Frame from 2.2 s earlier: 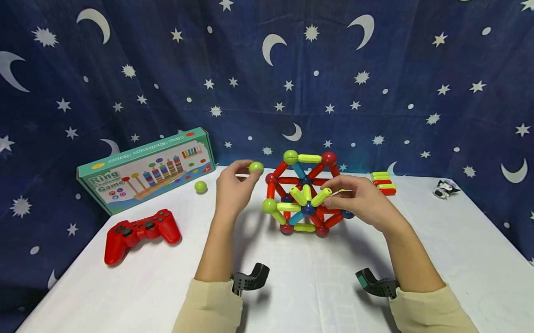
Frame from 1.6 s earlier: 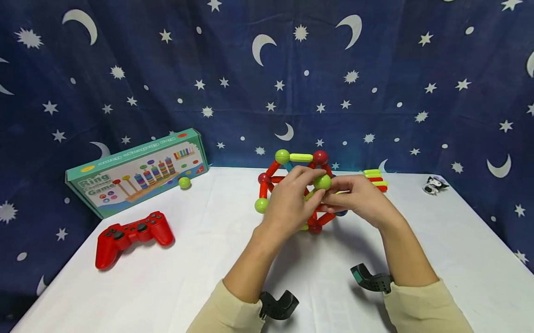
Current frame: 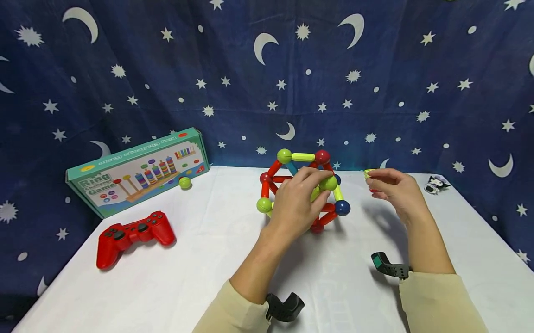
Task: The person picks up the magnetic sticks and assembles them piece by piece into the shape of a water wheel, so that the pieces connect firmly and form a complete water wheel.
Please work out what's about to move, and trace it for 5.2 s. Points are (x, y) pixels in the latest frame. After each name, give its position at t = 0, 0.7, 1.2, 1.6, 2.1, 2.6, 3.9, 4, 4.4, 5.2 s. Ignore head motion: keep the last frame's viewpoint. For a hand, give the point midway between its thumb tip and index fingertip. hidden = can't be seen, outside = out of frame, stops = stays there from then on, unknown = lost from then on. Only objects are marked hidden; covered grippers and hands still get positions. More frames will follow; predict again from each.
red magnetic stick: hidden (380, 192) (360, 190) (342, 185) (334, 193) (336, 195) stops
lime green magnetic stick: (380, 184) (380, 184) hidden hidden hidden hidden (379, 184) (379, 185) (376, 193) (322, 159)
left hand: (334, 183) (334, 183) (333, 182) (330, 181) (330, 182) (334, 184) (261, 168) (259, 171) (261, 176) (261, 179)
right hand: (368, 179) (384, 194) (361, 190) (342, 186) (332, 196) (333, 196) (386, 184) (387, 186) (381, 197) (320, 162)

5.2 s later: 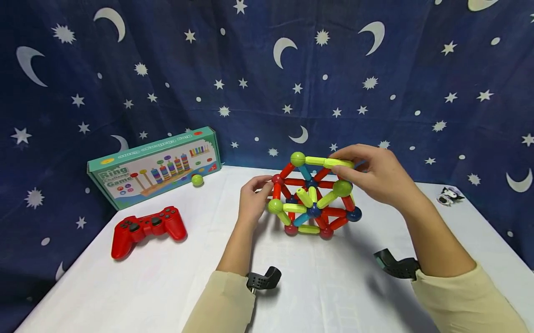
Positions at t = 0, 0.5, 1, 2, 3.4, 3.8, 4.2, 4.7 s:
green magnetic ball: (198, 180) (198, 180) (204, 181) (214, 182) (300, 182) stops
lime green magnetic stick: (338, 164) (297, 179) (284, 190) (284, 194) hidden hidden hidden hidden
left hand: (273, 180) (237, 178) (197, 167) (213, 184) (306, 186) (303, 187) (300, 188) (304, 187)
right hand: (335, 166) (293, 182) (280, 194) (280, 202) (310, 200) (311, 197) (333, 172) (357, 156)

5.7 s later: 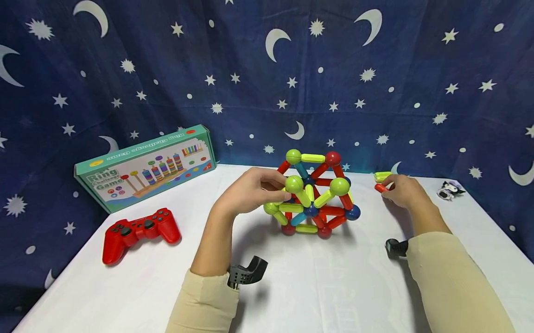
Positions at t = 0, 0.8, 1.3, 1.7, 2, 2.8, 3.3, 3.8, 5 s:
red magnetic stick: (382, 189) (369, 167) (317, 160) (301, 163) (298, 166) (294, 169) stops
lime green magnetic stick: (382, 179) (382, 179) (382, 179) (382, 179) (382, 179) (382, 179) (382, 179) (386, 180) (381, 189)
lime green magnetic stick: (383, 174) (383, 174) (383, 174) (383, 174) (383, 174) (383, 174) (383, 174) (383, 174) (384, 186)
right hand: (389, 191) (367, 163) (316, 156) (300, 159) (297, 163) (306, 155) (360, 144) (385, 182) (389, 190)

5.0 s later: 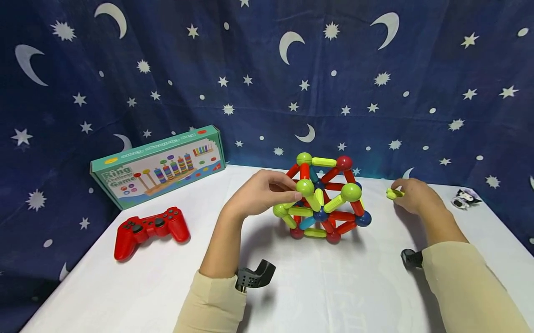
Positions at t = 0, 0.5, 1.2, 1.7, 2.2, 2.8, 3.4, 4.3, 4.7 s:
lime green magnetic stick: (392, 195) (389, 199) (369, 189) (355, 169) (347, 177) stops
lime green magnetic stick: (396, 191) (394, 204) (394, 204) (394, 204) (394, 204) (394, 204) (394, 204) (388, 182) (365, 158)
right hand: (400, 196) (398, 211) (367, 190) (356, 165) (345, 172) (365, 165) (393, 188) (390, 180) (366, 159)

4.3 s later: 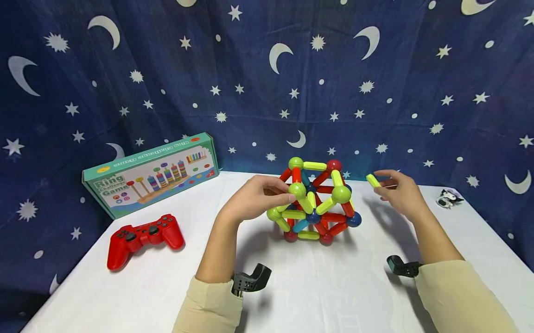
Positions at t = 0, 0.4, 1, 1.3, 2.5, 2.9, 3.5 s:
lime green magnetic stick: (375, 183) (352, 160) (319, 181) (318, 187) (320, 189) (319, 191) hidden
right hand: (378, 182) (353, 162) (325, 185) (323, 190) (318, 193) (317, 196) unknown

